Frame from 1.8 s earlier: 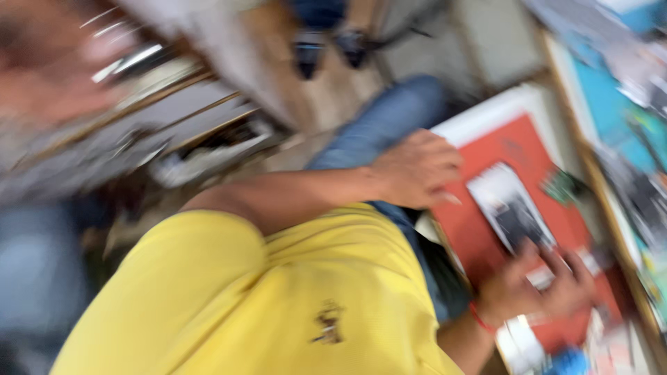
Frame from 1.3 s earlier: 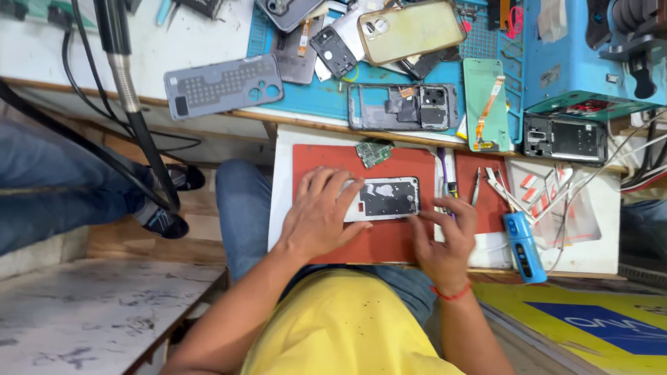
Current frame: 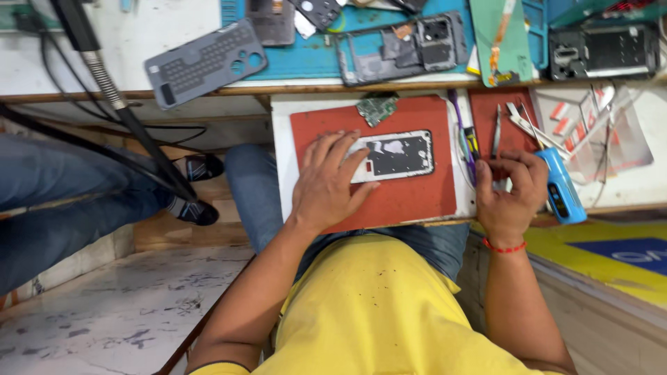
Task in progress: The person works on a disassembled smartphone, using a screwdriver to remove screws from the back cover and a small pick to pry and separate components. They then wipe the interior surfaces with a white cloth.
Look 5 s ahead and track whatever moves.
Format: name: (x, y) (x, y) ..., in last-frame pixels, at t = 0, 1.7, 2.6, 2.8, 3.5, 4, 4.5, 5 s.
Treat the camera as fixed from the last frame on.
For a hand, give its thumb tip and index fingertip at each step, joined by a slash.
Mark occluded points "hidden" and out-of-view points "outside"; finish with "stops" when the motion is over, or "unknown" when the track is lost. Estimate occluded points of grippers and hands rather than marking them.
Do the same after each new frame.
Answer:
white and black phone chassis: (388, 156) (388, 156) (400, 148) (402, 148) (400, 153) (399, 156) (399, 154) (411, 160)
left hand: (375, 188)/(364, 151) (310, 40)/(302, 13) (393, 167)/(387, 136) (394, 166)/(388, 136) (388, 160)/(384, 136) (388, 162)/(384, 137) (387, 163)/(380, 139) (403, 170)/(399, 144)
right hand: (483, 161)/(493, 167) (484, 164)/(496, 169) (479, 157)/(492, 158) (478, 154)/(492, 156) (478, 156)/(490, 150) (432, 127)/(439, 122) (434, 130)/(437, 128) (619, 227)/(623, 223)

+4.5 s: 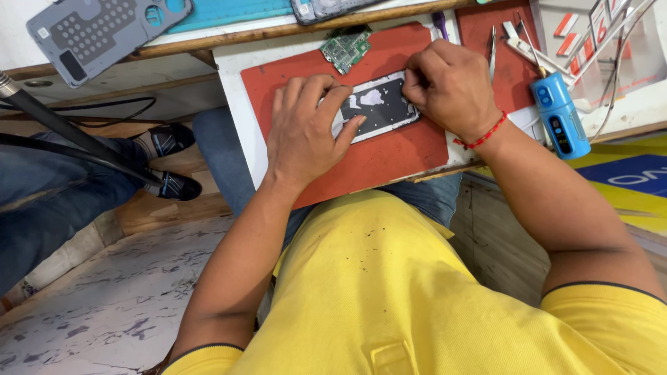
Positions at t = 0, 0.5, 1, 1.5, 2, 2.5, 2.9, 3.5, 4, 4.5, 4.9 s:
white and black phone chassis: (372, 108) (383, 113) (383, 106) (365, 99) (367, 108) (365, 106) (362, 108) (363, 113) (361, 109) (357, 114) (356, 113)
white toothbrush: hidden hidden hidden (405, 153) (373, 135) (355, 135) (412, 101) (431, 108) (448, 147) (447, 135) (400, 147)
left hand: (360, 121)/(347, 94) (381, 126)/(370, 95) (373, 124)/(359, 96) (333, 163)/(326, 145) (326, 161)/(319, 151) (316, 159)/(324, 149) (322, 156)/(324, 147) (334, 160)/(330, 150) (338, 155)/(318, 152) (329, 170)/(305, 97) (326, 172)/(305, 100)
right hand: (410, 72)/(413, 69) (634, 153)/(639, 147) (621, 111)/(611, 83) (420, 168)/(404, 149) (369, 147)/(356, 117) (387, 144)/(347, 127) (397, 113)/(374, 87) (429, 129)/(405, 101) (455, 138)/(431, 108) (439, 150)/(402, 122) (397, 154)/(357, 140)

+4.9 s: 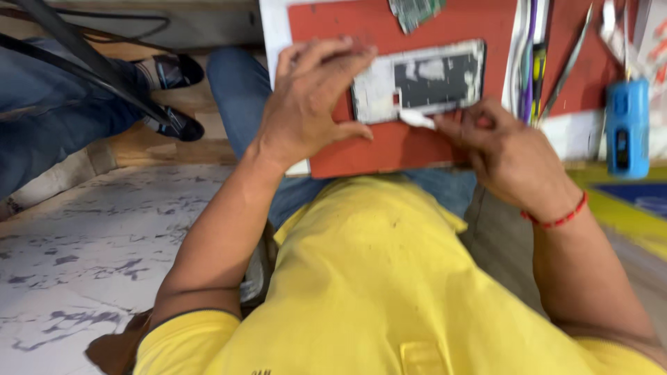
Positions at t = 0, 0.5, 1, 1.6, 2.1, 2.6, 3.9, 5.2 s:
white and black phone chassis: (417, 82) (422, 77) (427, 86) (443, 102) (437, 74) (382, 32) (420, 122) (392, 65)
white toothbrush: (459, 129) (415, 96) (537, 119) (547, 135) (553, 127) (453, 133) (462, 93) (431, 172)
left hand: (368, 141)/(372, 52) (372, 138)/(382, 45) (399, 121)/(391, 56) (436, 118)/(429, 87) (420, 100)/(428, 89) (383, 77)/(410, 26) (418, 138)/(437, 93) (381, 70)/(412, 29)
right hand: (451, 136)/(413, 112) (429, 117)/(395, 93) (537, 125)/(546, 101) (544, 129)/(558, 113) (547, 129)/(564, 112) (449, 151)/(436, 124) (490, 116)/(464, 88) (442, 172)/(416, 156)

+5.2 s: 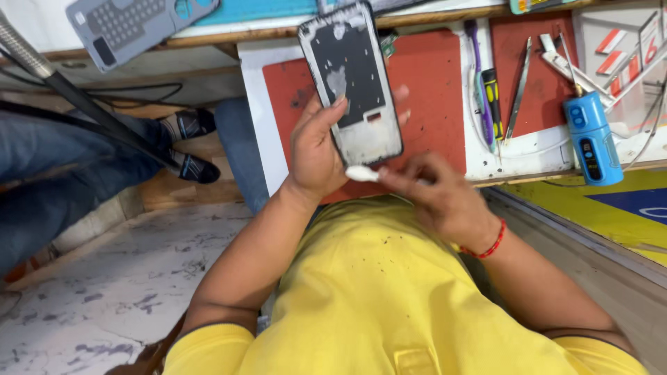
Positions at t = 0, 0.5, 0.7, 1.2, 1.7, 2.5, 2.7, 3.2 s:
white and black phone chassis: (350, 85) (347, 72) (400, 126) (360, 111) (319, 83) (263, 90) (222, 88) (265, 102)
white toothbrush: (404, 180) (397, 174) (421, 101) (428, 170) (425, 141) (443, 144) (385, 139) (388, 124)
left hand: (339, 91)/(364, 53) (287, 70)/(368, 50) (347, 127)/(397, 87) (345, 101)/(386, 95) (284, 67)/(347, 52) (235, 102)/(276, 67) (182, 108)/(238, 69) (228, 104)/(281, 76)
right hand: (417, 179)/(387, 165) (418, 179)/(384, 152) (428, 121)/(404, 85) (443, 174)/(411, 160) (431, 169)/(391, 152) (434, 148)/(431, 141) (395, 142)/(382, 148) (410, 106)/(394, 103)

